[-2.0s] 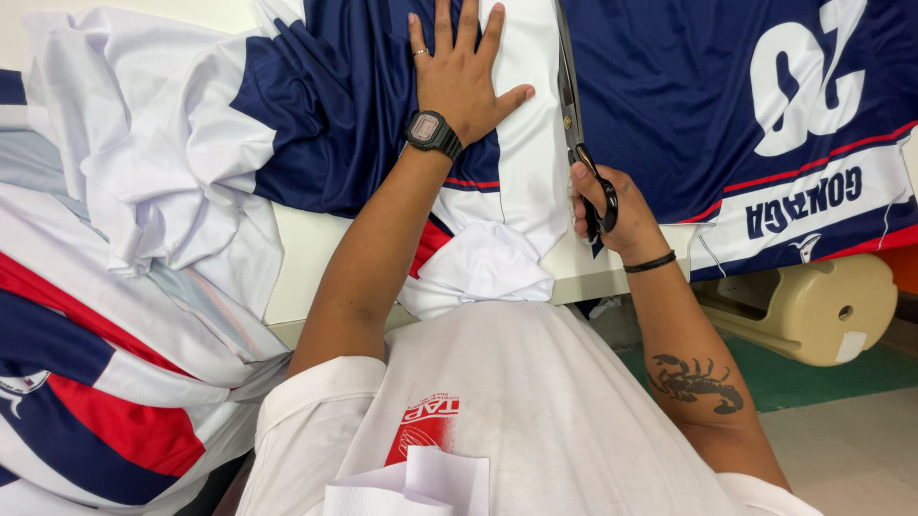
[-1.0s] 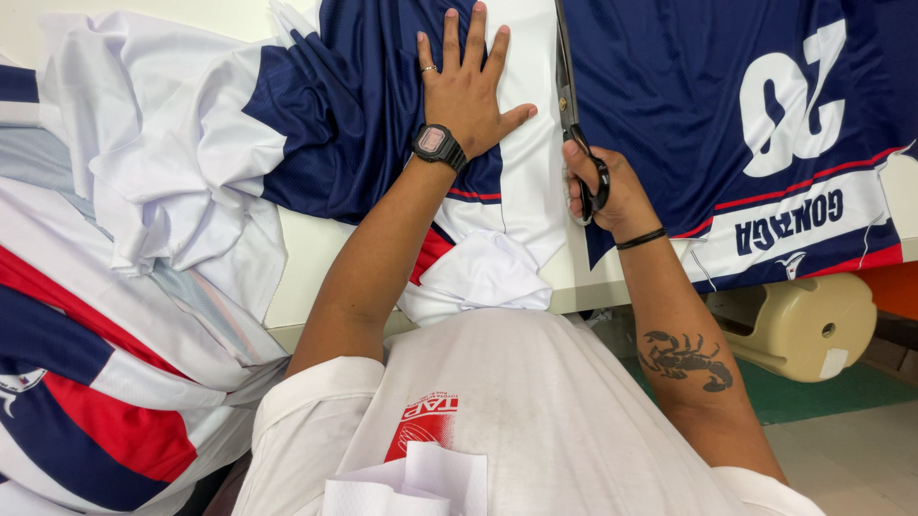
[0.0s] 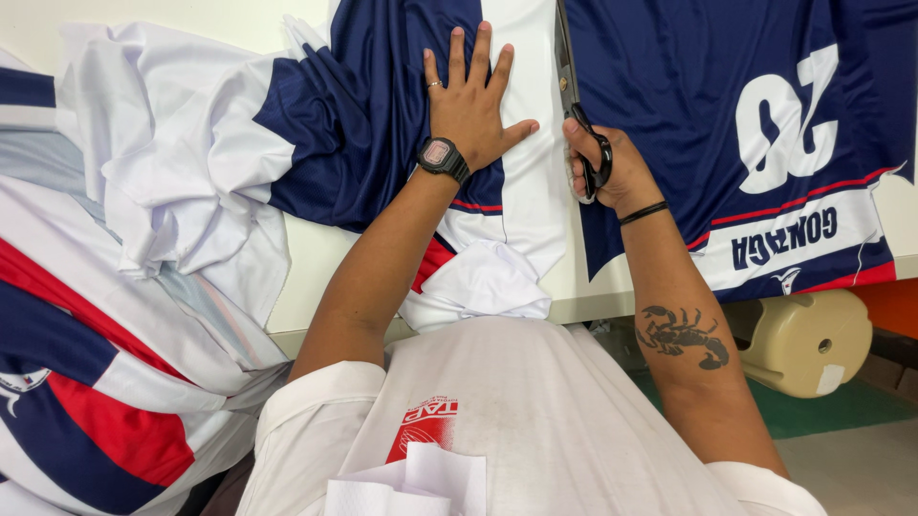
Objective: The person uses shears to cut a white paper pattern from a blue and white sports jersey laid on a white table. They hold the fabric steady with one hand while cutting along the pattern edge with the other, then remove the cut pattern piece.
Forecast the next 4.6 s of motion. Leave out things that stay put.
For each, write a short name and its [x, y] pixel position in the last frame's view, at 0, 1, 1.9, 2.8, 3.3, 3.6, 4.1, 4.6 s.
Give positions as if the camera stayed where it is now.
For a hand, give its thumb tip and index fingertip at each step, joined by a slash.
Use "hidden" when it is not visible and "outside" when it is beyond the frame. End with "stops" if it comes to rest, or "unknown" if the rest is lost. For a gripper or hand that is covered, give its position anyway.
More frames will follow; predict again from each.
black-handled shears: [567, 86] [568, 68] [556, 50] [550, 8] [546, 11] [612, 149] [721, 191] [608, 248]
navy jersey panel numbered 20: [732, 112] [732, 112] [732, 112] [732, 112] [732, 112] [753, 73] [762, 136] [722, 134]
crumpled white, navy and red fabric: [341, 155] [334, 142] [328, 150] [325, 154] [314, 147] [315, 140] [365, 192] [380, 176]
left hand: [535, 127]/[507, 47] [517, 45]/outside [515, 41]/outside [511, 44]/outside [507, 43]/outside [499, 58]/outside [543, 229]/[522, 176] [544, 142]/[546, 61]
right hand: [568, 118]/[574, 153] [575, 106]/[575, 146] [561, 80]/[572, 121] [562, 35]/[568, 82] [562, 41]/[562, 90] [591, 212]/[632, 192] [681, 255]/[701, 255] [605, 295]/[606, 311]

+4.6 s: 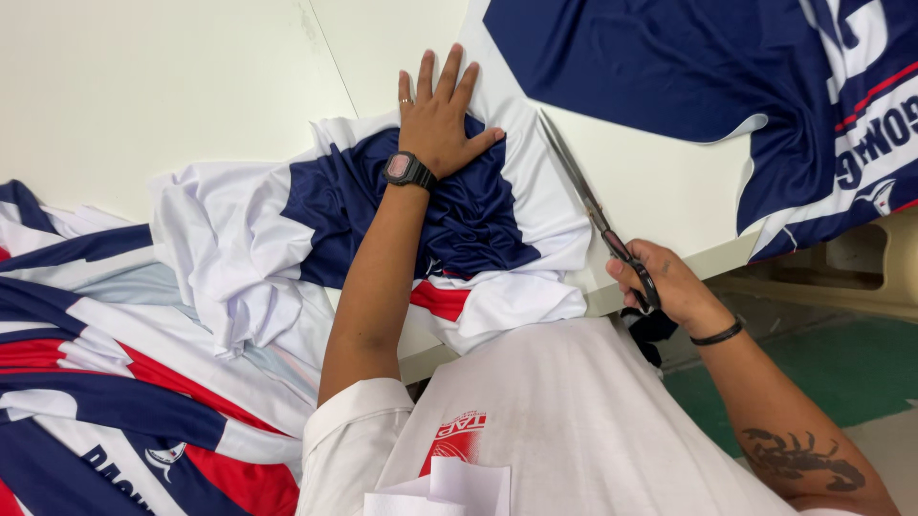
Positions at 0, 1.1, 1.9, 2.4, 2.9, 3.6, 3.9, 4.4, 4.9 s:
black-handled shears: [597, 215] [559, 169] [543, 176] [536, 178] [526, 151] [516, 143] [517, 143] [502, 118] [497, 111]
crumpled white, navy and red fabric: [366, 222] [311, 220] [302, 224] [297, 229] [288, 230] [284, 235] [286, 236] [275, 238] [272, 242]
left hand: [500, 139]/[474, 68] [488, 141]/[457, 64] [486, 140]/[451, 63] [484, 139]/[448, 62] [480, 139]/[444, 62] [478, 140]/[442, 61] [478, 139]/[441, 61] stops
right hand: [605, 263]/[620, 279] [581, 211]/[590, 231] [557, 215]/[571, 238] [544, 217]/[561, 240] [547, 185]/[554, 214] [533, 176]/[544, 204] [529, 177]/[547, 203] [524, 147]/[536, 180] [512, 143]/[530, 170]

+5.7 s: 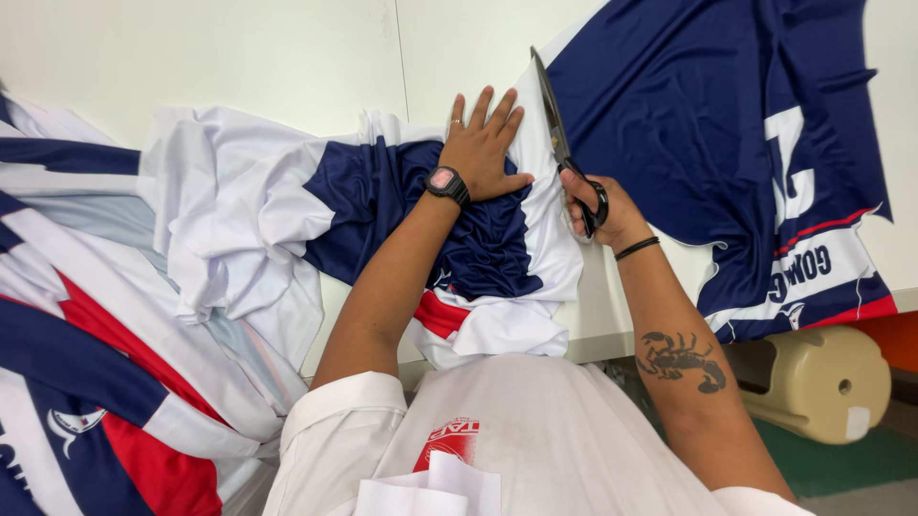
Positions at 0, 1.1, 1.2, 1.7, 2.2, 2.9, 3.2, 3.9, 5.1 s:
black-handled shears: [558, 143] [886, 374] outside outside outside [714, 393] [693, 382] [674, 351] [652, 330]
navy jersey panel numbered 20: [717, 143] outside outside outside [717, 69] [699, 176] stops
crumpled white, navy and red fabric: [366, 222] [328, 292] stops
left hand: [527, 183]/[516, 108] [534, 251]/[521, 259] [547, 150]/[540, 155] [679, 142]/[608, 126] [633, 273]/[625, 236] [599, 296]/[604, 276] stops
right hand: [568, 170]/[571, 199] [878, 419]/[885, 380] outside unknown

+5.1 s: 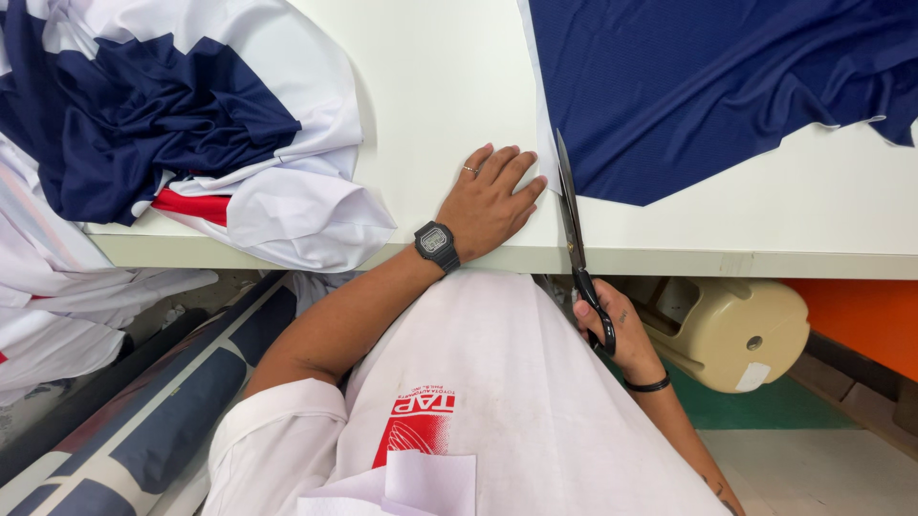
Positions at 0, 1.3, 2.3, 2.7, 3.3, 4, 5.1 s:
black-handled shears: [575, 252] [573, 226] [570, 190] [570, 187] [570, 173] [568, 152] [566, 103]
thin white trim strip: [544, 129] [544, 129] [544, 129] [544, 129] [538, 109] [533, 110] [495, 76]
left hand: [533, 205]/[542, 177] [534, 205]/[542, 181] [531, 204]/[541, 180] [530, 206]/[540, 178] [540, 151]/[546, 104] [540, 153]/[544, 113] [542, 149]/[543, 105]
right hand: [574, 301]/[580, 309] [575, 276]/[579, 294] [575, 235]/[576, 259] [572, 232]/[576, 255] [584, 218]/[582, 243] [571, 196]/[572, 222] [575, 151]/[572, 182]

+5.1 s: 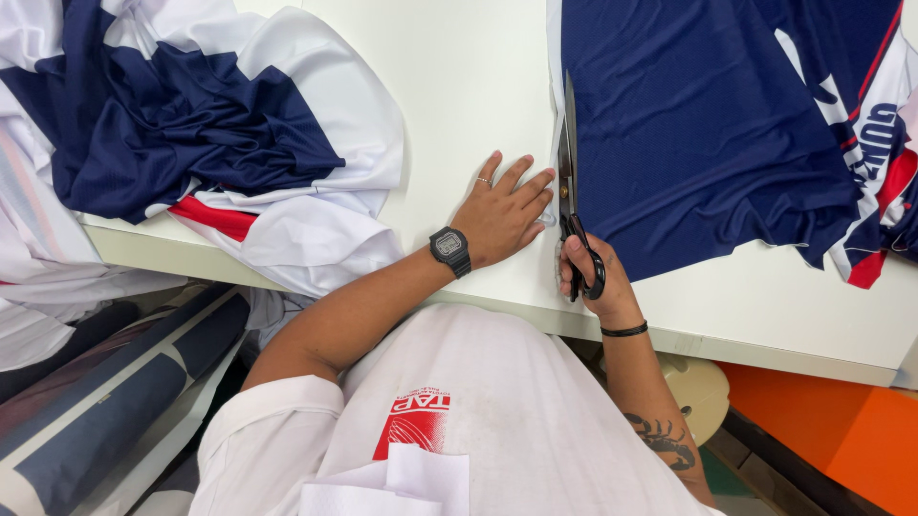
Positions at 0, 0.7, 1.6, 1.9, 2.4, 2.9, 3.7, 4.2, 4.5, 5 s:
black-handled shears: [567, 193] [567, 188] [562, 166] [562, 161] [571, 126] [570, 104] [571, 78] [571, 52] [573, 83] [706, 257]
navy jersey panel numbered 20: [714, 122] [714, 122] [714, 122] [714, 122] [714, 122] [714, 122] [714, 122] [714, 122] [714, 122] [780, 123]
thin white trim strip: [551, 179] [542, 140] stops
left hand: [542, 228]/[547, 191] [545, 146]/[558, 104] [542, 130]/[553, 93] [542, 129]/[551, 92] [543, 128]/[554, 88] [543, 124]/[554, 83] [541, 122]/[552, 82] [540, 124]/[551, 83] [534, 123]/[546, 82] [539, 201]/[530, 196]
right hand: [571, 235]/[563, 259] [578, 229]/[561, 254] [556, 204]/[558, 234] [563, 197]/[560, 228] [578, 163]/[566, 195] [582, 141]/[567, 178] [575, 110]/[566, 150] [574, 84]/[569, 124] [580, 135]/[575, 168] [656, 301]/[697, 306]

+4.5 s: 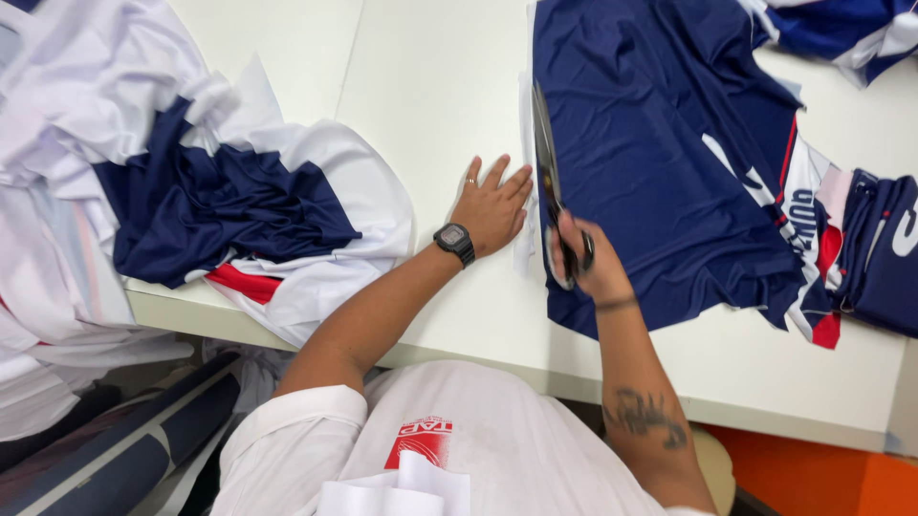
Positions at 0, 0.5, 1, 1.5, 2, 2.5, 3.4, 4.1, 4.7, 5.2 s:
black-handled shears: [548, 183] [683, 319] [668, 371] [671, 402] [689, 373] [623, 342] [526, 266] [518, 233] [513, 229] [511, 218]
navy jersey panel numbered 20: [667, 165] [693, 200] [690, 244] [698, 262] [658, 250] [676, 226] [656, 225] stops
left hand: [520, 214]/[527, 183] [530, 276]/[522, 273] [552, 151]/[547, 154] outside [448, 66]/[440, 41] [553, 86]/[543, 53] [489, 209]/[485, 184] [489, 209]/[482, 184] [489, 207]/[483, 182] [487, 204]/[478, 190]
right hand: [558, 222]/[557, 248] [645, 363]/[684, 366] [650, 399]/[678, 407] [640, 432]/[674, 437] [655, 406]/[692, 419] [596, 403]/[604, 382] [541, 307]/[527, 327] [520, 270]/[520, 294] [509, 264]/[515, 289] [517, 250]/[515, 279]

